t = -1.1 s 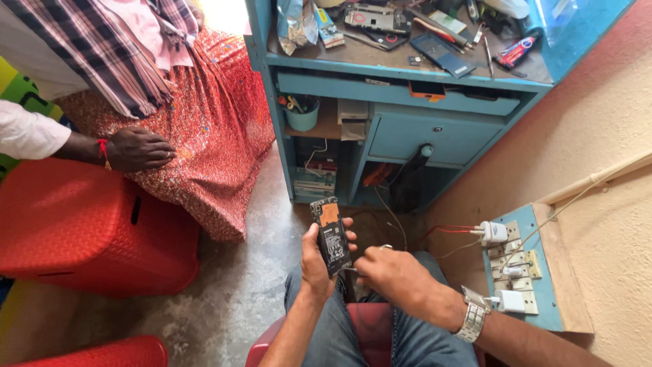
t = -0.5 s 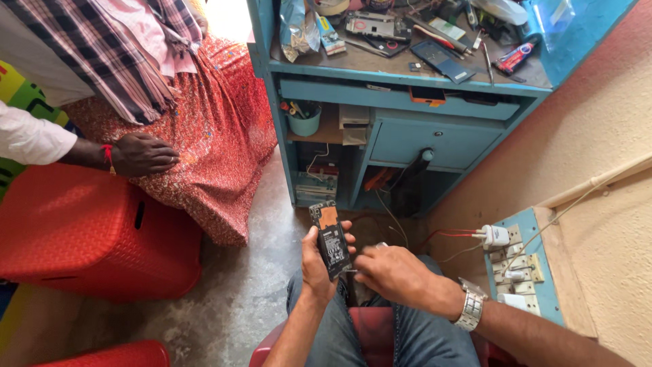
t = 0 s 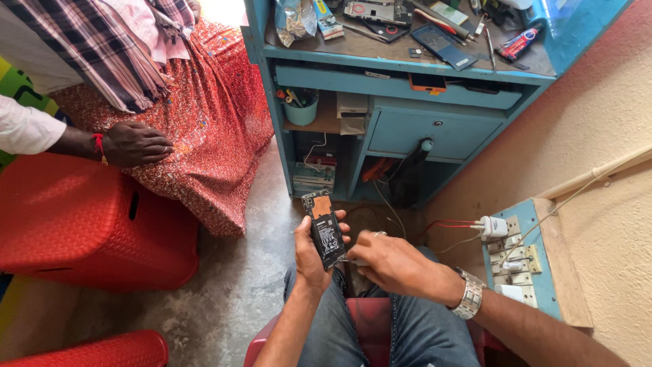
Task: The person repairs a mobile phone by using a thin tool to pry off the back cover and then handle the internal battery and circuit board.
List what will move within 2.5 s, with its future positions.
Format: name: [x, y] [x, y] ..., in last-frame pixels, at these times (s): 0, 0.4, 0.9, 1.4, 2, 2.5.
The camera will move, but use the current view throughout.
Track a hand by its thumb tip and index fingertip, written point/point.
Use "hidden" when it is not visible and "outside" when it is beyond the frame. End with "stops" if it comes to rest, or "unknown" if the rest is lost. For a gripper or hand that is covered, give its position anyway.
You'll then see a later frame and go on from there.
opened black smartphone with exposed battery: [324, 229] [325, 229] [323, 229] [337, 235] [336, 237] [326, 231]
small thin screwdriver: [354, 261] [356, 260] [368, 250] [464, 54] [450, 18] [373, 248]
left hand: [305, 217]/[336, 210] [305, 216]/[335, 210] [300, 217]/[334, 207] [315, 220]/[352, 214] [313, 222]/[347, 214] [302, 220]/[337, 211]
right hand: [356, 270]/[351, 256] [354, 268]/[353, 254] [365, 259]/[366, 244] [466, 44]/[458, 40] [441, 24]/[445, 19] [373, 252]/[370, 241]

